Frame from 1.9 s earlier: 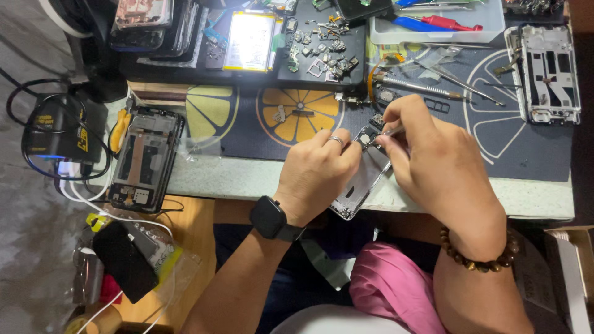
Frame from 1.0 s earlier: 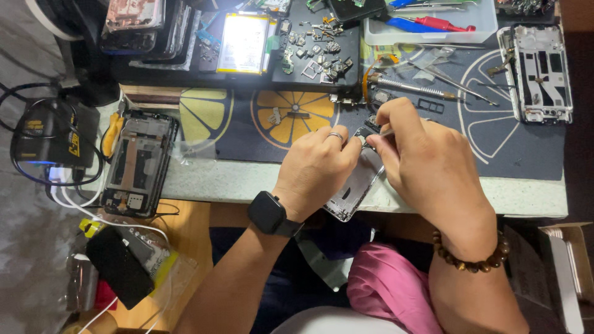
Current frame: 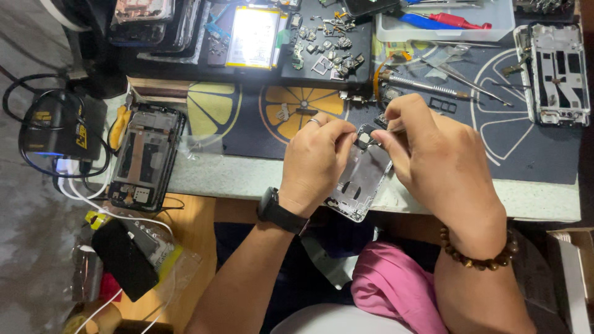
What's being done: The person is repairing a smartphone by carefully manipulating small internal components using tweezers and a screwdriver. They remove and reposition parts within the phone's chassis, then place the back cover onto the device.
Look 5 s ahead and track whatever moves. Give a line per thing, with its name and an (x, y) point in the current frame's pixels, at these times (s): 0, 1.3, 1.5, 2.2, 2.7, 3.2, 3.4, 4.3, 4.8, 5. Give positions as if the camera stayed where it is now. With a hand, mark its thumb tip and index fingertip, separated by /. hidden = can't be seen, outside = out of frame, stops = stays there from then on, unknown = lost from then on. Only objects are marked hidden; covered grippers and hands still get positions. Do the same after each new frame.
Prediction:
silver phone chassis: (362, 174) (368, 175) (368, 175) (364, 172) (358, 175) (350, 177) (355, 174) stops
red-capped precision screwdriver: (397, 130) (472, 119) (477, 118) (413, 123) (406, 129) (411, 131) (410, 130) (415, 179) (401, 177) (399, 179)
left hand: (354, 133)/(351, 133) (381, 126)/(379, 124) (391, 113)/(388, 113) (360, 143)/(350, 138) (351, 139)/(353, 137) (351, 143)/(354, 141) (354, 161)/(349, 141) (358, 195)/(345, 171) stops
right hand: (374, 133)/(394, 112) (443, 118)/(481, 97) (447, 117)/(486, 96) (392, 129)/(409, 111) (384, 136)/(402, 118) (386, 138)/(403, 120) (387, 137)/(403, 119) (410, 182)/(427, 179) (404, 183)/(422, 181) (401, 187)/(416, 187)

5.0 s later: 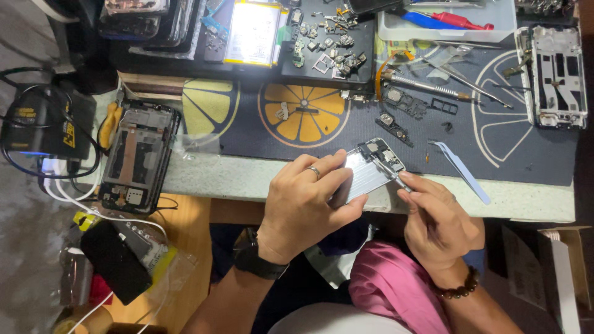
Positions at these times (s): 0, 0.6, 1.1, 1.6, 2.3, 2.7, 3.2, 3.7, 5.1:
red-capped precision screwdriver: (401, 182) (442, 155) (436, 138) (428, 138) (420, 130) (417, 128) (418, 127) hidden hidden
left hand: (361, 199)/(348, 173) (376, 195)/(366, 149) (374, 194)/(368, 157) (373, 194)/(367, 157) (373, 194)/(367, 159) (373, 194)/(367, 159) (374, 193)/(368, 156) (375, 193)/(369, 157) (381, 198)/(374, 156)
right hand: (402, 189)/(419, 191) (430, 152)/(452, 142) (422, 138)/(441, 128) (413, 138)/(430, 128) (399, 134)/(411, 122) (394, 134)/(409, 121) (395, 132)/(413, 122) (386, 129)/(401, 122) (385, 129)/(403, 102)

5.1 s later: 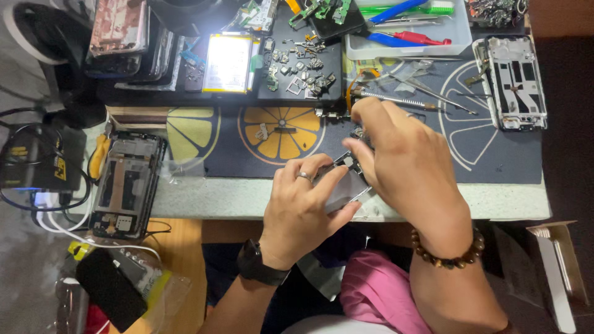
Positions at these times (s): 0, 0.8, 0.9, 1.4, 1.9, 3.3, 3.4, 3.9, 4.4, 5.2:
silver phone chassis: (342, 187) (336, 193) (336, 193) (333, 189) (333, 191) (334, 190) (334, 190) stops
red-capped precision screwdriver: hidden (366, 134) (379, 127) (365, 134) (380, 131) (388, 142) (388, 142) (385, 143) (391, 142) (397, 142)
small black and silver speaker module: (348, 161) (348, 161) (348, 161) (348, 161) (348, 161) (348, 161) (348, 161) (342, 157) (333, 150) (327, 148)
left hand: (356, 205)/(345, 167) (344, 174)/(338, 168) (343, 176)/(337, 169) (342, 175)/(339, 164) (343, 166)/(338, 161) (341, 173)/(332, 158) (340, 173)/(332, 159) (336, 166)/(331, 159) (322, 151)/(322, 151) (316, 146)/(314, 152)
right hand: (350, 141)/(361, 117) (359, 136)/(362, 118) (360, 130)/(379, 113) (352, 142)/(365, 117) (365, 137)/(376, 121) (371, 150)/(382, 133) (372, 149)/(383, 132) (369, 150)/(380, 133) (373, 148)/(384, 129) (389, 127)/(396, 103)

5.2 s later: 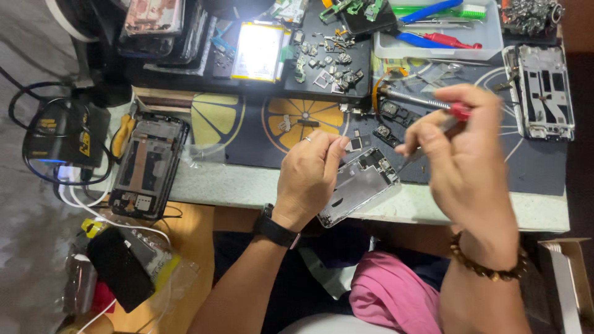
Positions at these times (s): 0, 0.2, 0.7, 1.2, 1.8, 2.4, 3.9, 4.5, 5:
silver phone chassis: (355, 187) (355, 187) (355, 187) (355, 187) (360, 187) (356, 186) (357, 186) (347, 174) (343, 174)
red-capped precision screwdriver: (432, 139) (403, 127) (390, 139) (446, 125) (425, 147) (413, 158) (409, 162) (401, 164) (387, 157)
small black and silver speaker module: (355, 144) (354, 143) (354, 146) (344, 132) (334, 130) stops
left hand: (344, 140)/(341, 147) (343, 140)/(340, 147) (351, 152)/(345, 146) (336, 137)/(331, 116) (361, 158)/(354, 150) (359, 152)/(355, 153) (363, 159)/(358, 158) (354, 199)/(352, 178) (352, 196)/(342, 186)
right hand: (426, 124)/(435, 100) (390, 126)/(389, 115) (369, 142)/(369, 145) (419, 121)/(417, 124) (403, 148)/(403, 139) (394, 168)/(397, 159) (384, 175)/(395, 158) (381, 171)/(383, 154) (371, 155)/(373, 151)

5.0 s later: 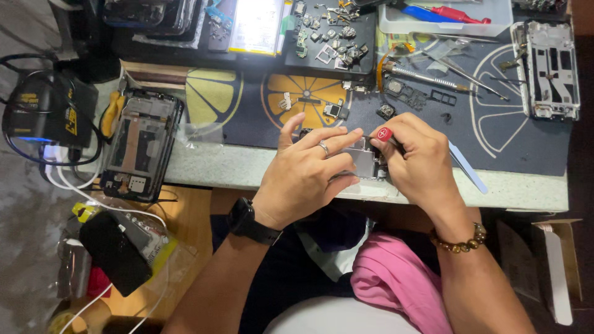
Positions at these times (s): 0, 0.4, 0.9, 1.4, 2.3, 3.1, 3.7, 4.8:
silver phone chassis: (345, 159) (346, 160) (356, 162) (369, 187) (389, 189) (390, 190) (383, 189) (383, 192)
red-capped precision screwdriver: (392, 141) (397, 137) (469, 146) (454, 169) (460, 171) (451, 176) (436, 167) (434, 169)
small black rectangular part: hidden hidden hidden hidden hidden hidden (345, 116) (357, 124)
left hand: (354, 182)/(344, 170) (353, 184)/(343, 172) (365, 186)/(361, 154) (375, 193)/(364, 174) (382, 165)/(388, 146) (384, 149)/(382, 143) (339, 123)/(338, 115) (366, 177)/(359, 159)
right hand: (375, 139)/(377, 134) (379, 139)/(380, 133) (476, 123)/(449, 134) (442, 169)/(474, 154) (447, 169)/(485, 166) (432, 174)/(473, 164) (427, 165)/(459, 156) (426, 166)/(456, 156)

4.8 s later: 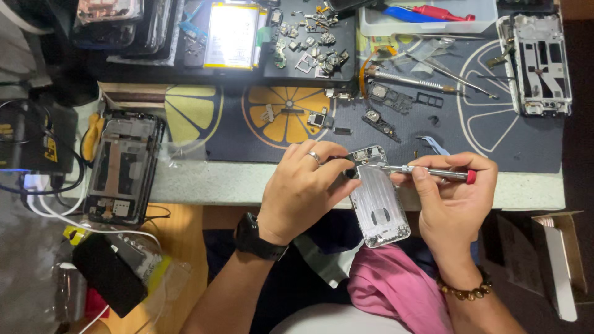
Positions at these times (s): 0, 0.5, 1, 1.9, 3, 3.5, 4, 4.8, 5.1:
silver phone chassis: (378, 197) (377, 199) (379, 198) (379, 197) (381, 200) (379, 198) (382, 198) (392, 199) (392, 199)
red-capped precision screwdriver: (429, 172) (435, 162) (432, 159) (387, 140) hidden (406, 135) (407, 134) hidden hidden
tiny square metal component: (363, 155) (363, 155) (363, 155) (363, 155) (363, 155) (363, 155) (374, 153) (535, 52) (532, 91)
left hand: (358, 183)/(350, 166) (356, 179)/(353, 165) (356, 178)/(354, 163) (366, 182)/(351, 166) (368, 163)/(360, 161) (364, 160)/(356, 160) (369, 153)/(365, 149) (511, 52)/(520, 48) (375, 101)/(375, 101)
right hand: (420, 168)/(451, 158) (418, 167)/(459, 148) (412, 165)/(446, 140) (381, 151)/(386, 133) (375, 154)/(390, 127) (388, 142)/(403, 119) (384, 140)/(404, 115) (395, 154)/(408, 141) (398, 144)/(416, 123)

